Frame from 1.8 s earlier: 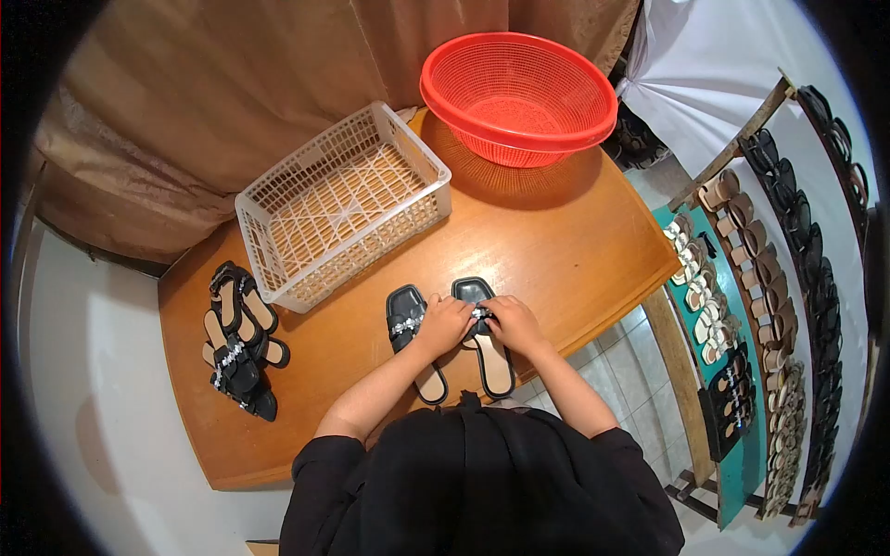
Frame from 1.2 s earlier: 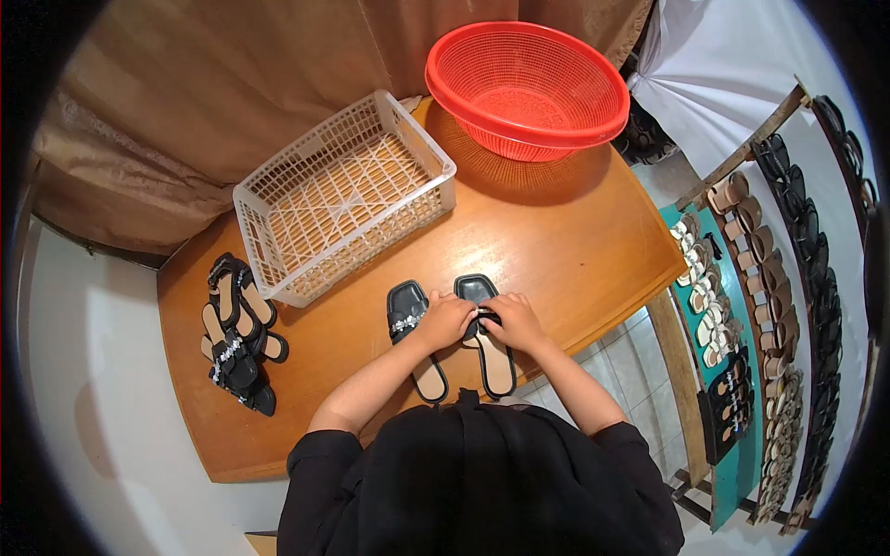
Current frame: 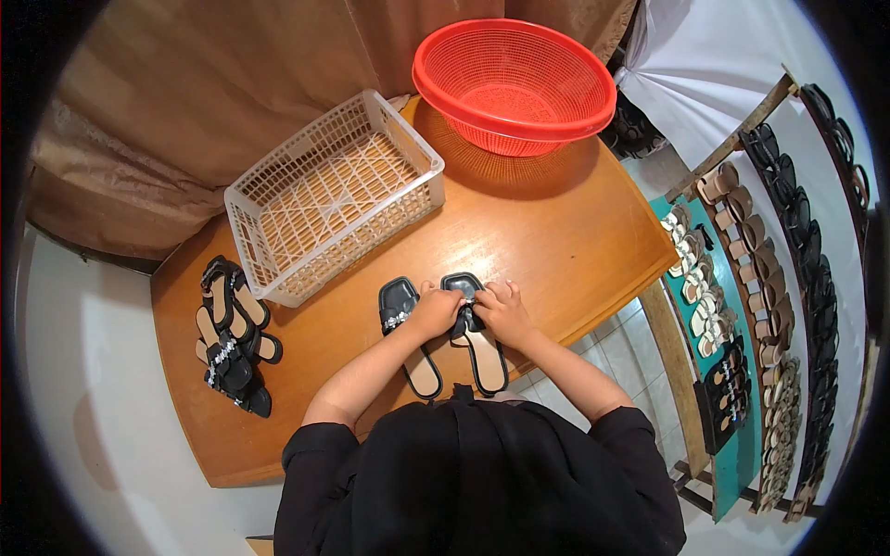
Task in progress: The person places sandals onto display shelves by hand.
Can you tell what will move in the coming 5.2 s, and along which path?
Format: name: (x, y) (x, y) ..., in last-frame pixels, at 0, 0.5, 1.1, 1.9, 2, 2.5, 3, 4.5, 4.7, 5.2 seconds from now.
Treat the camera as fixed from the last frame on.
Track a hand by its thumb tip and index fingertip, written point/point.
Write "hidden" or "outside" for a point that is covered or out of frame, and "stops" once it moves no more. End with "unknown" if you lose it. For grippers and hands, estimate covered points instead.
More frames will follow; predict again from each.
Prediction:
black rhinestone slide sandal: (476, 332) (475, 332) (474, 329) (470, 327) (471, 327) (473, 329) (470, 330) (520, 343) (527, 340) (527, 340)
black rhinestone slide sandal: (406, 328) (406, 328) (406, 328) (406, 328) (406, 328) (408, 341) (401, 349) (462, 365) (469, 364) (487, 356)
left hand: (462, 302)/(460, 303) (462, 304)/(461, 306) (460, 318)/(466, 302) (458, 323)/(441, 291) (463, 323)/(445, 292) (406, 340)/(387, 308) (381, 353)/(378, 357) (443, 359)/(441, 370) (451, 365)/(448, 374) (451, 355)/(444, 348)
right hand: (484, 313)/(480, 310) (478, 318)/(475, 314) (486, 314)/(479, 300) (489, 320)/(487, 288) (489, 320)/(490, 288) (493, 300)/(496, 272) (467, 292)/(479, 285) (567, 313)/(571, 304) (563, 341)/(561, 299) (558, 351)/(545, 301)

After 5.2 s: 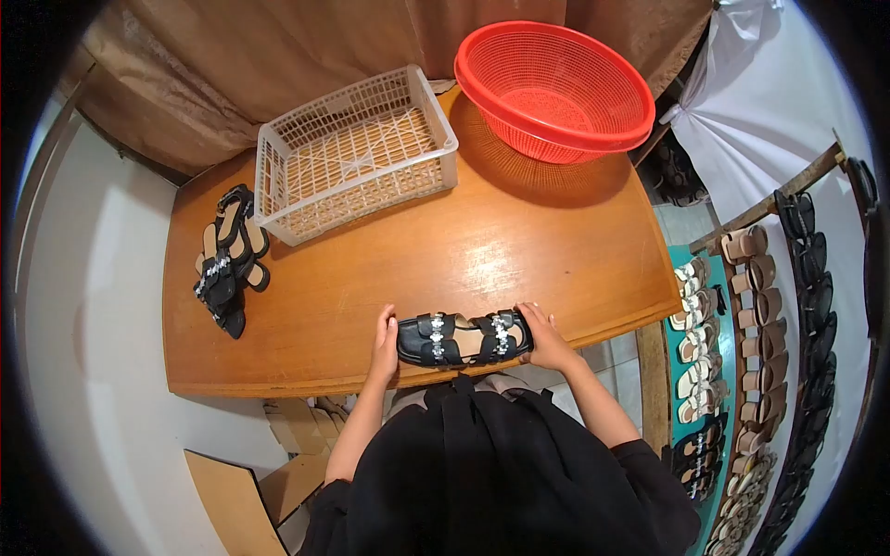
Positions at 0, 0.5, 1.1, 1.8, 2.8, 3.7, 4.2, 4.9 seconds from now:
black rhinestone slide sandal: (489, 338) (497, 335) (493, 339) (496, 339) (489, 337) (594, 466) outside outside
black rhinestone slide sandal: (445, 341) (458, 341) (456, 346) (457, 345) (448, 343) (549, 440) (611, 547) outside
left hand: (411, 328)/(409, 320) (415, 324)/(424, 315) (438, 370)/(422, 322) (423, 340)/(410, 322) (411, 341)/(413, 336) (521, 385)/(534, 388) (603, 506)/(603, 500) (649, 545)/(645, 543)
right hand: (520, 360)/(520, 305) (522, 357)/(522, 302) (523, 357)/(516, 308) (528, 360)/(539, 306) (521, 336)/(529, 304) (576, 474)/(617, 479) outside outside

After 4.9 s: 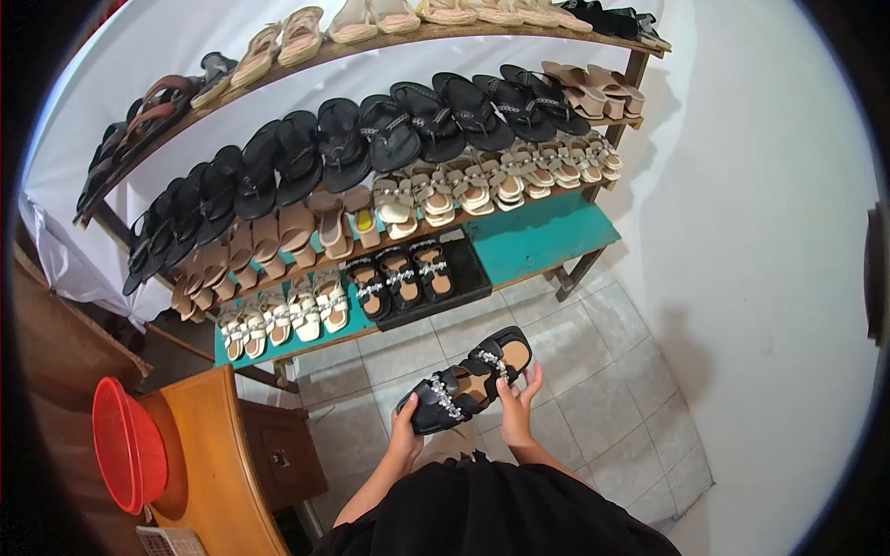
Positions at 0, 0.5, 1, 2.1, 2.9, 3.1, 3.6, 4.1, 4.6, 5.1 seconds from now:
black rhinestone slide sandal: (483, 368) (470, 263) (478, 250) (461, 252) hidden hidden hidden hidden hidden hidden
black rhinestone slide sandal: (451, 393) (469, 291) (484, 269) (466, 265) hidden hidden hidden hidden hidden hidden
left hand: (413, 396)/(424, 389) (462, 309)/(465, 315) (490, 289)/(475, 287) (443, 436)/(442, 440) (485, 542)/(489, 539) outside outside unknown
right hand: (501, 380)/(532, 363) (477, 311)/(477, 298) (495, 284)/(493, 280) (455, 314)/(453, 316) (313, 490)/(312, 493) (291, 528)/(291, 531) outside outside outside outside

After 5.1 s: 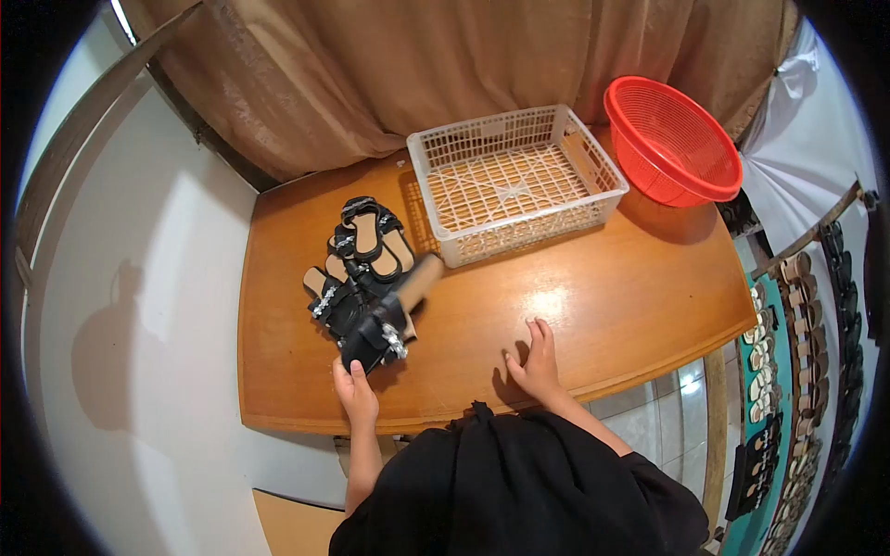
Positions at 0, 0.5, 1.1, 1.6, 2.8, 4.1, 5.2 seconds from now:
black rhinestone slide sandal: (391, 317) (517, 352) (523, 316) (560, 325) (630, 333) stops
black rhinestone slide sandal: (332, 304) (332, 304) (343, 316) (367, 315) (535, 340) (590, 327) (607, 324)
left hand: (352, 360)/(352, 349) (482, 317)/(479, 307) (337, 299)/(311, 284) (373, 323)/(370, 338) (565, 352)/(528, 310) (557, 305)/(574, 303) (567, 303)/(576, 308)
right hand: (510, 356)/(527, 322) (527, 380)/(538, 343) (530, 350)/(551, 320) (559, 359)/(584, 330) (584, 358)/(599, 329) (616, 298)/(596, 311) (606, 336)/(614, 313)

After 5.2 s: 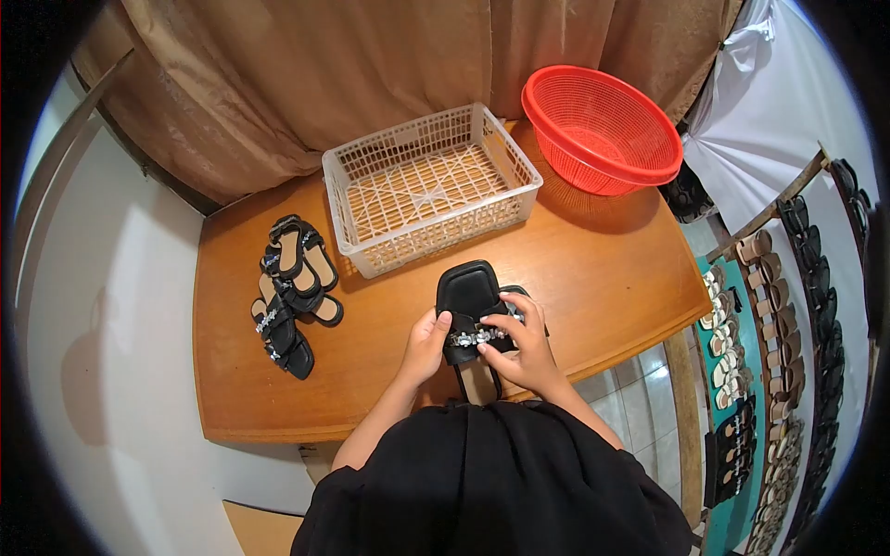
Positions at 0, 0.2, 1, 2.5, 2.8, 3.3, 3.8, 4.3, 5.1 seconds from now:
black rhinestone slide sandal: (526, 306) (526, 306) (526, 306) (486, 315) (463, 305) (465, 319) (478, 325) (495, 329) (551, 349)
black rhinestone slide sandal: (471, 334) (471, 331) (462, 327) (432, 321) (432, 321) (432, 321) (432, 321) (432, 321) (464, 348)
left hand: (446, 311)/(463, 315) (446, 311)/(464, 313) (424, 312)/(448, 312) (464, 324)/(456, 294) (458, 303)/(467, 291) (468, 326)/(472, 309) (482, 329)/(486, 318) (489, 332)/(496, 323) (446, 337)/(423, 329)
right hand: (488, 343)/(493, 319) (489, 342)/(493, 324) (501, 335)/(483, 341) (513, 308)/(508, 285) (493, 307)/(491, 276) (479, 322)/(499, 266) (472, 310)/(498, 259) (521, 286)/(508, 279) (591, 356)/(588, 349)

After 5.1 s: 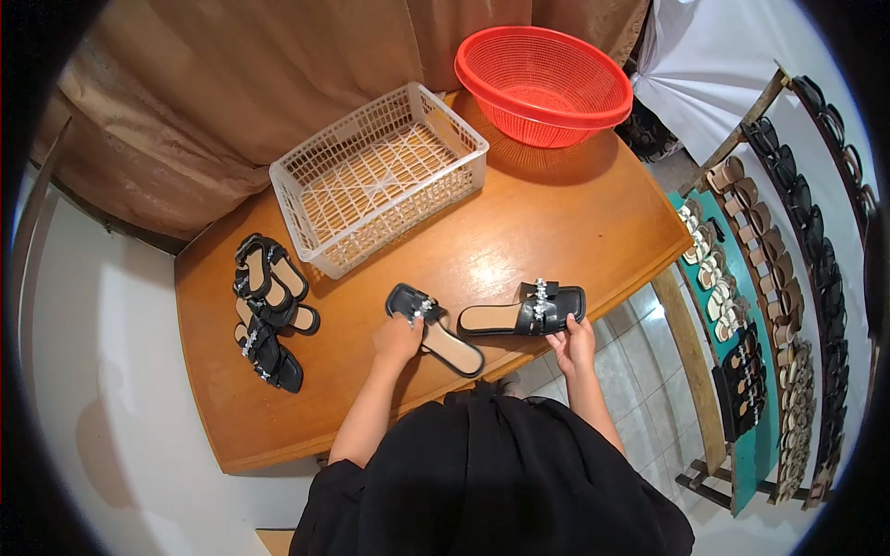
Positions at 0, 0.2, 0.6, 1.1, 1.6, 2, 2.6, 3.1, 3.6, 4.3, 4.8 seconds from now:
black rhinestone slide sandal: (526, 313) (536, 315) (554, 321) (530, 324) (504, 324) (487, 329) (479, 329) (496, 340) (574, 365) (675, 456) (730, 502)
black rhinestone slide sandal: (431, 329) (457, 346) (477, 365) (469, 353) (458, 350) (449, 351) (446, 350) (480, 357) (588, 370) (719, 472) (754, 518)
left hand: (420, 321)/(397, 318) (434, 341)/(421, 351) (473, 374)/(455, 336) (469, 372)/(453, 328) (460, 373)/(448, 323) (457, 370)/(437, 322) (419, 357)/(382, 349) (442, 353)/(420, 346) (512, 348)/(507, 336) (658, 424)/(663, 405) (700, 504)/(696, 499)
right hand: (571, 312)/(567, 306) (582, 315)/(580, 309) (600, 320)/(599, 312) (576, 317)/(575, 310) (529, 319)/(531, 313) (507, 331)/(523, 327) (506, 317)/(519, 312) (520, 325)/(522, 320) (610, 359)/(603, 363) (685, 481)/(684, 469) (733, 519)/(732, 503)

